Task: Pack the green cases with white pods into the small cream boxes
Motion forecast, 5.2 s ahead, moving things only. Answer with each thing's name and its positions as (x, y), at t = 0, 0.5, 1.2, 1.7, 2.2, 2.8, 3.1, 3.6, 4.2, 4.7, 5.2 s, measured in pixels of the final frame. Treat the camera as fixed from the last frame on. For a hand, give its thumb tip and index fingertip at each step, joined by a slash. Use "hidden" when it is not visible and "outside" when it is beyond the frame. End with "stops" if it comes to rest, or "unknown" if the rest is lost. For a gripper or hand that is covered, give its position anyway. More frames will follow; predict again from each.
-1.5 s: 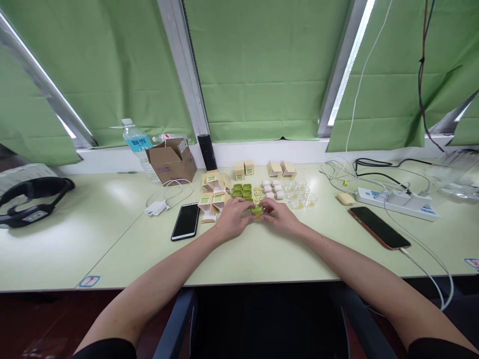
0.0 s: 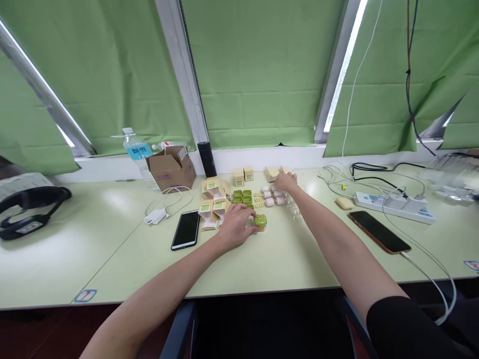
small cream box: (272, 175) (255, 163) (252, 188) (261, 192) (258, 199) (257, 201) (258, 201) (261, 202) (257, 201) stops
left hand: (258, 228)/(255, 219) (241, 189)/(237, 188) (251, 190)/(242, 187) (258, 193)/(244, 188) (253, 206)/(253, 192) (257, 210)/(254, 198) (258, 211)/(255, 197) (265, 226)/(256, 189) (256, 212)/(253, 192) (256, 210)/(252, 195) (255, 211)/(252, 196)
right hand: (276, 184)/(277, 182) (275, 183)/(268, 178) (265, 209)/(265, 209) (267, 204)/(268, 188) (266, 208)/(263, 193) (263, 209)/(262, 199) (265, 207)/(262, 198) (267, 204)/(265, 195) (266, 211)/(261, 198) (261, 216)/(259, 199) (261, 213)/(260, 200)

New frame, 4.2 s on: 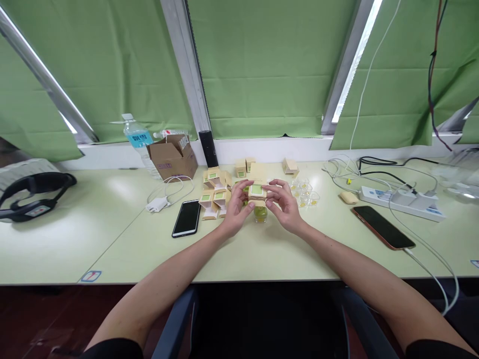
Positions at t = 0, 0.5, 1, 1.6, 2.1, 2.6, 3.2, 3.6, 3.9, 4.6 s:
green case with clear cover: (260, 213) (260, 213) (260, 213) (260, 213) (260, 213) (260, 213) (260, 213) (260, 213) (260, 213) (282, 183)
small cream box: (257, 191) (255, 192) (257, 192) (258, 192) (259, 192) (258, 191) (252, 183) (243, 190) (243, 191) (265, 216)
left hand: (256, 203)/(254, 183) (256, 201)/(253, 186) (255, 202)/(253, 187) (255, 200)/(254, 187) (258, 204)/(255, 187) (256, 200)/(255, 188) (253, 199)/(248, 191) (243, 187)/(231, 182) (242, 189)/(231, 181) (258, 212)/(258, 195)
right hand: (266, 202)/(262, 189) (261, 207)/(260, 190) (262, 205)/(261, 191) (263, 204)/(261, 191) (264, 203)/(263, 190) (265, 201)/(261, 190) (261, 210)/(251, 197) (261, 211)/(252, 200) (262, 218)/(256, 202) (281, 188)/(289, 178)

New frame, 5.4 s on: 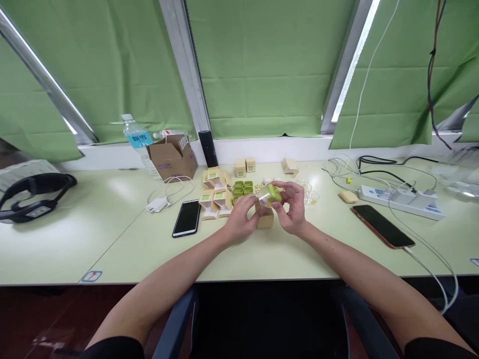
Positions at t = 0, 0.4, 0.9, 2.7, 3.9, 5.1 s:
green case with clear cover: (272, 193) (267, 195) (264, 202) (261, 209) (262, 210) hidden
left hand: (261, 210)/(265, 203) (254, 209)/(260, 197) (250, 211)/(260, 190) unknown
right hand: (272, 203)/(281, 187) (267, 203)/(273, 187) (264, 209)/(263, 200) (263, 205)/(261, 209) (268, 196)/(270, 196) (267, 205)/(269, 205)

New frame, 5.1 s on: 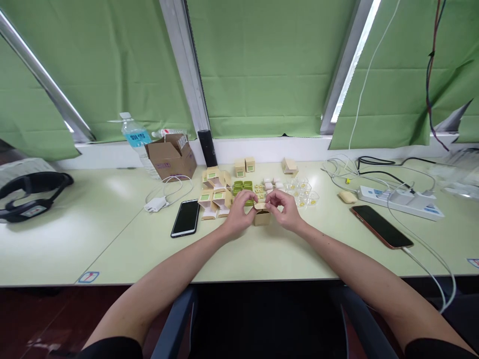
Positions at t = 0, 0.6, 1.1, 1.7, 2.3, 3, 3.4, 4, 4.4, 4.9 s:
small cream box: (262, 213) (262, 215) (262, 213) (262, 212) (261, 212) (263, 211) (265, 205) (266, 193) (256, 166) (250, 169)
left hand: (254, 209)/(256, 204) (256, 211)/(257, 209) (255, 213)/(256, 212) (252, 214)/(255, 216) (248, 207)/(256, 206) (245, 206)/(253, 200) (246, 208)/(253, 210) (245, 204)/(252, 205) (246, 205)/(253, 205) (250, 207)/(257, 209)
right hand: (266, 205)/(268, 205) (267, 210)/(268, 212) (268, 212)/(269, 215) (268, 207)/(274, 217) (268, 210)/(269, 211) (272, 207)/(270, 197) (280, 204)/(270, 192) (270, 196)/(271, 186) (263, 166)/(260, 162) (259, 173)/(254, 168)

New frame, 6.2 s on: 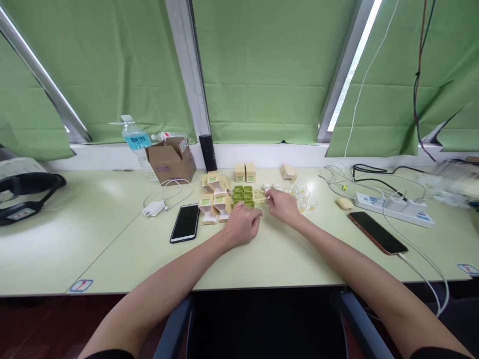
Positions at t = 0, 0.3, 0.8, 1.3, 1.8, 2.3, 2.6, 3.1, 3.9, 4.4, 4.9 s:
open green case: (249, 203) (249, 204) (249, 204) (252, 207) (251, 197) (253, 197) (251, 195) (254, 197) (258, 203) (260, 205) (261, 209)
left hand: (255, 217)/(258, 221) (247, 205)/(246, 198) (248, 206)/(244, 203) (251, 212)/(250, 203) (248, 203)/(250, 191) (248, 203)/(252, 191) (248, 201)/(250, 188) (252, 203)/(254, 190) (259, 207)/(260, 194) (257, 206)/(262, 194) (262, 210)/(265, 200)
right hand: (270, 198)/(266, 197) (265, 213)/(264, 212) (265, 215)/(263, 213) (266, 212)/(263, 211) (271, 215)/(261, 210) (269, 214)/(261, 207) (267, 207)/(260, 203) (273, 198)/(269, 199) (268, 204)/(265, 204) (267, 205)/(263, 206) (266, 208)/(262, 212)

